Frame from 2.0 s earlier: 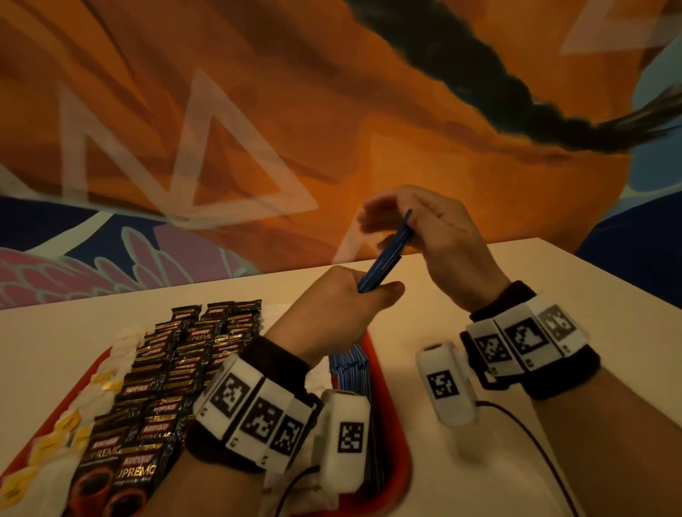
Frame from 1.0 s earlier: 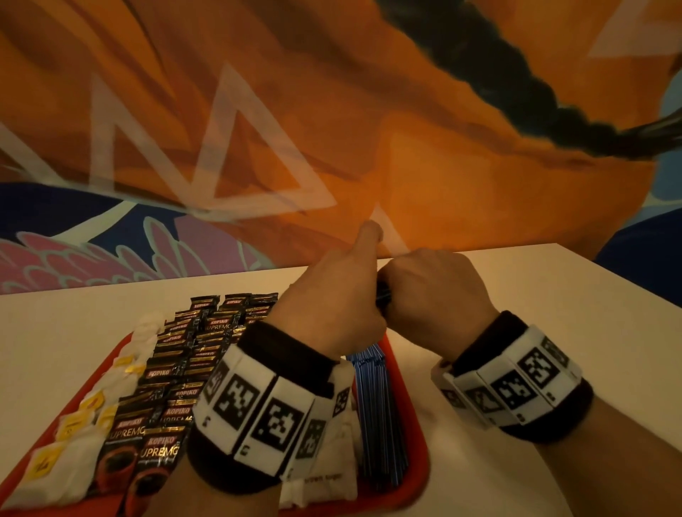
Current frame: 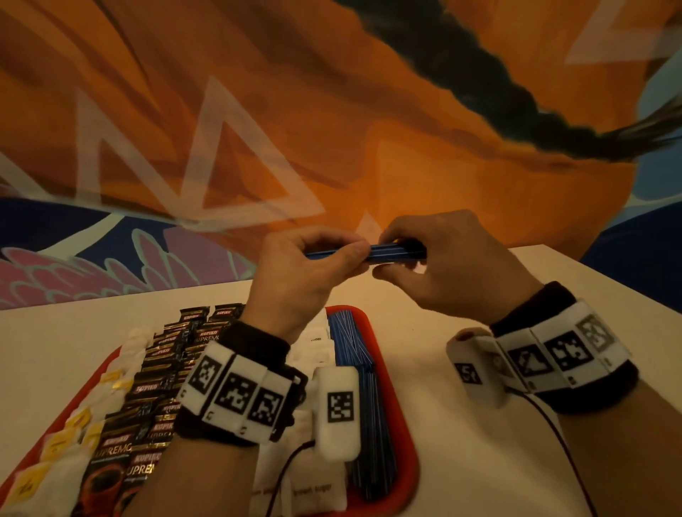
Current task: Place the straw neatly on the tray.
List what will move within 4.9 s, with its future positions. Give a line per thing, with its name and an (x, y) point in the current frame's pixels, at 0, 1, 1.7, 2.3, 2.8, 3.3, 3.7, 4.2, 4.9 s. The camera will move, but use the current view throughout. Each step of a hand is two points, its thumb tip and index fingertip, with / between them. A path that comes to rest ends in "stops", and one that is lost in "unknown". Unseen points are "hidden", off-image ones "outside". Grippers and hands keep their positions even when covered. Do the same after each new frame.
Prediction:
bundle of blue straws: (375, 253) (368, 265) (345, 276) (368, 269) (365, 415) (364, 433) (362, 430) (367, 438) hidden
left hand: (367, 245)/(363, 241) (319, 207)/(331, 241) (300, 211)/(302, 239) (379, 244)/(381, 271) (351, 362)/(351, 365) (366, 392)/(363, 400) (362, 407)/(339, 372) (352, 399)/(338, 393) outside/(38, 490)
right hand: (371, 270)/(378, 254) (373, 274)/(365, 275) (338, 308)/(346, 288) (394, 305)/(388, 302) (386, 429)/(390, 403) (400, 423)/(399, 407) (377, 445)/(370, 401) (355, 446)/(359, 396) outside/(365, 387)

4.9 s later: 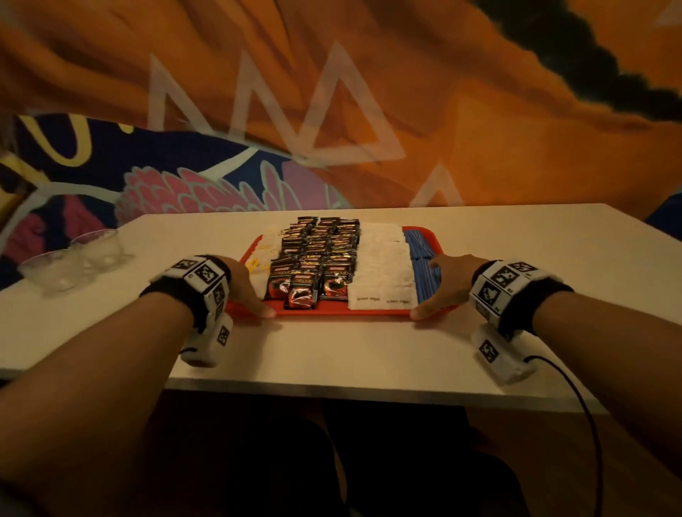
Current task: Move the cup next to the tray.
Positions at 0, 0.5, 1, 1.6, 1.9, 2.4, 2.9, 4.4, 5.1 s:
red tray of sachets: (341, 268) (335, 259) (324, 236) (322, 229) (323, 229) (314, 229) stops
clear glass cup: (51, 272) (51, 272) (51, 272) (51, 272) (51, 272) (51, 272) (51, 272) (54, 272) (83, 246)
clear glass cup: (98, 249) (98, 249) (98, 249) (98, 249) (98, 249) (98, 249) (98, 249) (103, 252) (145, 225)
left hand: (275, 313)/(242, 288) (267, 309)/(242, 285) (273, 273)/(248, 254) (268, 261)/(243, 239) (269, 258)/(241, 234) (223, 234)/(206, 228) (28, 263)/(40, 252) (44, 281)/(30, 288) (88, 256)/(97, 264)
right hand: (410, 313)/(434, 262) (399, 301)/(426, 255) (371, 266)/(400, 229) (365, 255)/(393, 223) (365, 255)/(393, 222) (275, 216)/(289, 204) (133, 252)/(138, 248) (127, 249)/(127, 252) (162, 230)/(161, 241)

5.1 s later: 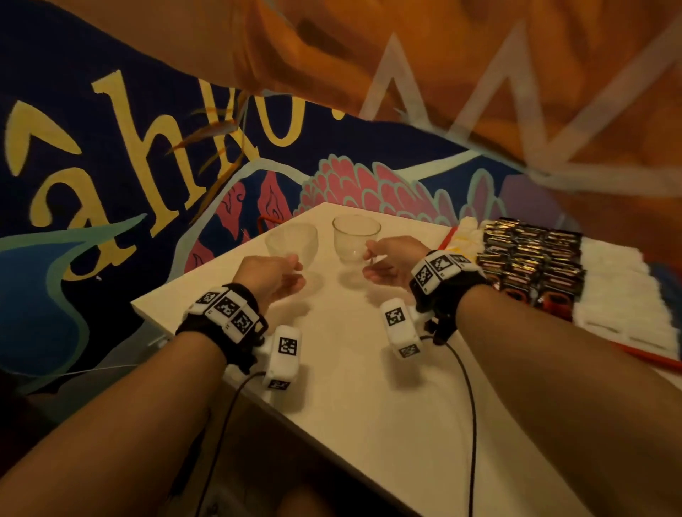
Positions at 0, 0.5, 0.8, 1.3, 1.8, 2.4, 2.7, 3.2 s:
clear glass cup: (292, 245) (552, 241) outside outside outside outside outside outside
clear glass cup: (356, 238) (675, 260) outside outside outside outside outside outside
left hand: (295, 259)/(300, 269) (568, 263)/(574, 273) outside outside outside outside outside outside
right hand: (367, 244)/(367, 259) (670, 266)/(672, 283) outside outside outside outside outside outside

